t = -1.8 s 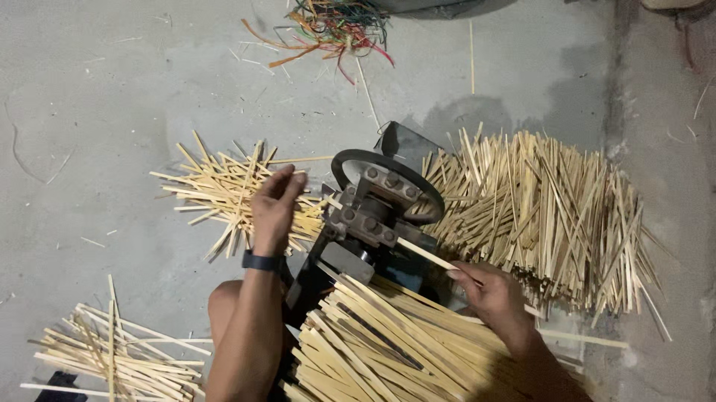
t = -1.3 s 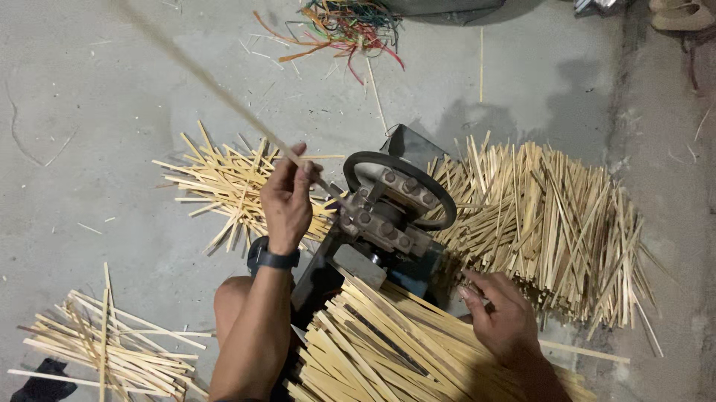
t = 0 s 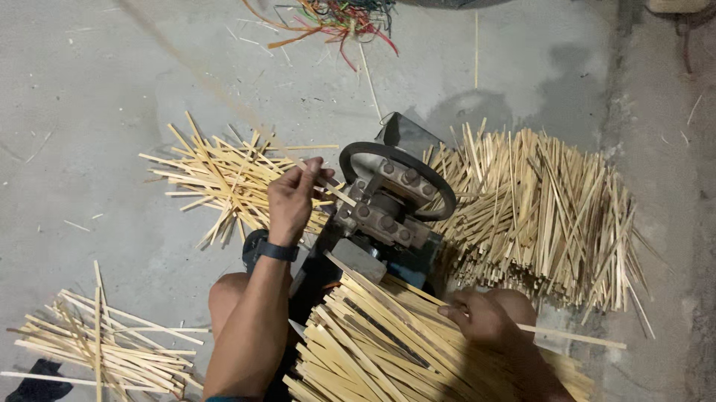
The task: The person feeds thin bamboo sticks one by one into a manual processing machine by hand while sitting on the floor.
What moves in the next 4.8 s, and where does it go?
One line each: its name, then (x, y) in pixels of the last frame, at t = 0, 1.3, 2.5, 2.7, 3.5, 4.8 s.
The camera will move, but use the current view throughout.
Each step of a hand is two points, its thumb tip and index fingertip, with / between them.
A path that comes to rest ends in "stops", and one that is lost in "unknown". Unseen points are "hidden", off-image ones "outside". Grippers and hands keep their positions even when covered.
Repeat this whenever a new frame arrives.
bunch of thin bamboo strips: (207, 78) (256, 88) (473, 321) (436, 178) (256, 99) (259, 108)
thin bamboo stick: (442, 303) (427, 243) (444, 281) (506, 286) (213, 98) hidden
left hand: (314, 165)/(324, 164) (318, 169)/(321, 175) (404, 268)/(405, 276) (344, 206)/(358, 182) (309, 161)/(319, 164) (306, 159)/(318, 164)
right hand: (440, 305)/(442, 300) (446, 257)/(444, 246) (460, 284)/(463, 282) (507, 286)/(508, 291) (446, 311)/(450, 311) (447, 308)/(450, 306)

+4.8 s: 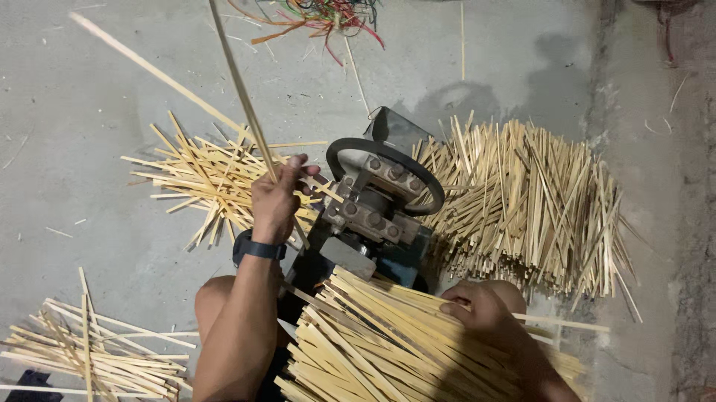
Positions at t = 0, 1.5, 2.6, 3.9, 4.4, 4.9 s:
bunch of thin bamboo strips: (246, 106) (238, 101) (244, 97) (181, 104) (222, 103) (221, 99)
thin bamboo stick: hidden hidden hidden hidden (452, 294) (510, 280)
left hand: (296, 158)/(308, 162) (308, 166)/(311, 170) (300, 168)/(301, 173) (255, 156)/(257, 168) (280, 156)/(286, 169) (281, 159)/(288, 172)
right hand: (440, 303)/(443, 301) (451, 260)/(461, 285) (453, 260)/(453, 254) (464, 264)/(465, 267) (432, 289)/(430, 286) (498, 278)/(492, 278)

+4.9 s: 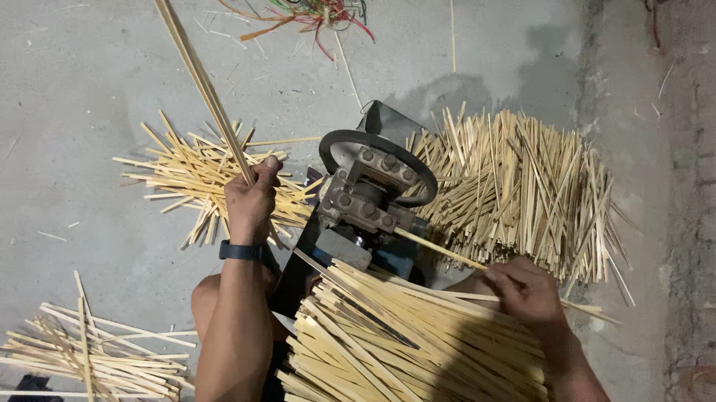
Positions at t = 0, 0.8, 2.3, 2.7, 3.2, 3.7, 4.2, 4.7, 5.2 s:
bunch of thin bamboo strips: (210, 100) (214, 93) (218, 96) (462, 302) (245, 97) (225, 104) (263, 104) (262, 105) (238, 90)
thin bamboo stick: (503, 276) (190, 86) hidden hidden hidden hidden hidden hidden hidden
thin bamboo stick: hidden hidden (192, 92) (434, 267) (511, 280) hidden hidden hidden hidden
thin bamboo stick: hidden hidden (494, 306) (494, 306) (494, 306) (493, 307) (546, 316) (454, 253) (199, 91)
left hand: (273, 160)/(280, 173) (275, 140)/(277, 139) (280, 150)/(288, 144) (384, 268)/(387, 268) (271, 162)/(273, 168) (272, 165)/(276, 179) (292, 168)/(293, 173) (308, 176)/(308, 176) (287, 147)/(289, 140)
right hand: (491, 274)/(485, 274) (441, 263)/(444, 250) (442, 298)/(443, 296) (439, 279)/(452, 253) (466, 265)/(465, 256) (435, 301)/(434, 298) (486, 296)/(481, 294) (434, 244)/(428, 240) (446, 266)/(450, 260)

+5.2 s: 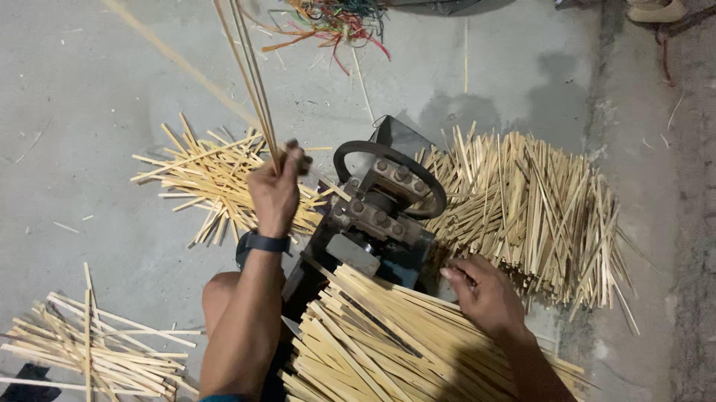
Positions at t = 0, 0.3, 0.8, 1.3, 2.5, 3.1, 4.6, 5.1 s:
bunch of thin bamboo strips: (255, 95) (469, 276) (246, 99) (252, 111) (254, 116) (501, 272) (149, 133) (238, 113)
thin bamboo stick: (218, 95) (441, 247) (527, 299) (261, 133) hidden hidden hidden hidden
thin bamboo stick: hidden hidden hidden hidden hidden hidden (492, 307) (464, 268)
left hand: (299, 152)/(301, 145) (402, 247)/(414, 245) (290, 155)/(286, 164) (314, 169)/(320, 175) (326, 178)/(323, 182) (394, 233)/(412, 234) (238, 151)/(260, 157) (308, 173)/(308, 183)
right hand: (450, 275)/(453, 269) (452, 269)/(464, 245) (480, 280)/(484, 288) (449, 287)/(448, 280) (453, 268)/(449, 271) (447, 270)/(471, 246) (481, 304)/(473, 307) (464, 269)/(460, 264)

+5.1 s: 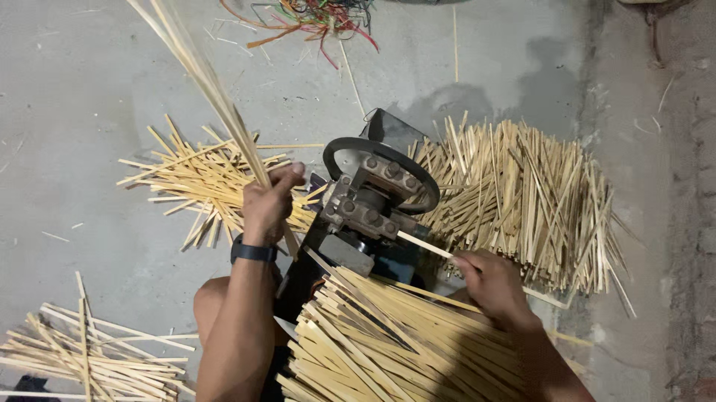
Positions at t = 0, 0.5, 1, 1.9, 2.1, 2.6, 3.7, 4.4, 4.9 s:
bunch of thin bamboo strips: (224, 109) (227, 98) (501, 258) (258, 112) (194, 111) (198, 120) (490, 283) (227, 110) (219, 103)
thin bamboo stick: (459, 260) (256, 126) (488, 270) (257, 145) hidden hidden hidden hidden hidden
thin bamboo stick: hidden hidden hidden (477, 307) (473, 305) (503, 278) hidden hidden hidden
thin bamboo stick: hidden hidden hidden hidden hidden hidden (467, 268) (426, 245) (248, 109)
left hand: (298, 170)/(299, 179) (291, 152)/(291, 144) (385, 234)/(407, 226) (307, 164)/(316, 169) (259, 148)/(273, 150) (275, 163)/(279, 166) (412, 260)/(410, 267) (289, 171)/(290, 176) (289, 148)/(294, 140)
right hand: (458, 261)/(454, 257) (447, 267)/(451, 255) (477, 274)/(477, 251) (443, 302)/(446, 302) (461, 296)/(462, 300) (456, 262)/(455, 257) (449, 277)/(449, 266) (448, 260)/(446, 256) (435, 290)/(436, 283)

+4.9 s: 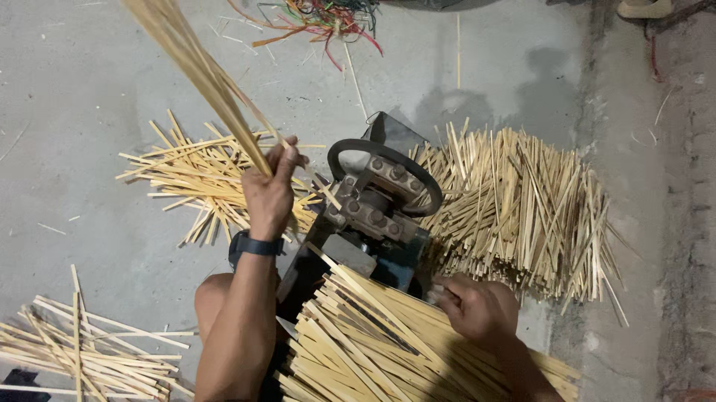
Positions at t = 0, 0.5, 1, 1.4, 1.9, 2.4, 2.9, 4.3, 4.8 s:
bunch of thin bamboo strips: (224, 103) (439, 323) (210, 103) (214, 111) (210, 112) (218, 111) (255, 110) (229, 100) (257, 108)
thin bamboo stick: (252, 109) (455, 289) (505, 280) hidden hidden hidden hidden hidden hidden
thin bamboo stick: hidden hidden hidden hidden (470, 313) (497, 288) (421, 243) hidden hidden
thin bamboo stick: hidden hidden hidden hidden hidden hidden hidden (523, 290) (492, 273)
left hand: (292, 149)/(297, 141) (344, 285)/(346, 303) (267, 167)/(269, 173) (276, 166)/(276, 179) (274, 166)/(274, 178) (276, 165)/(277, 177) (307, 171)/(307, 185) (282, 159)/(284, 174) (299, 170)/(295, 170)
right hand: (434, 293)/(434, 286) (455, 295)/(452, 283) (470, 273)/(479, 272) (432, 287)/(426, 288) (446, 311)/(444, 304) (496, 295)/(493, 280) (451, 267)/(450, 255) (467, 269)/(469, 272) (451, 254)/(454, 256)

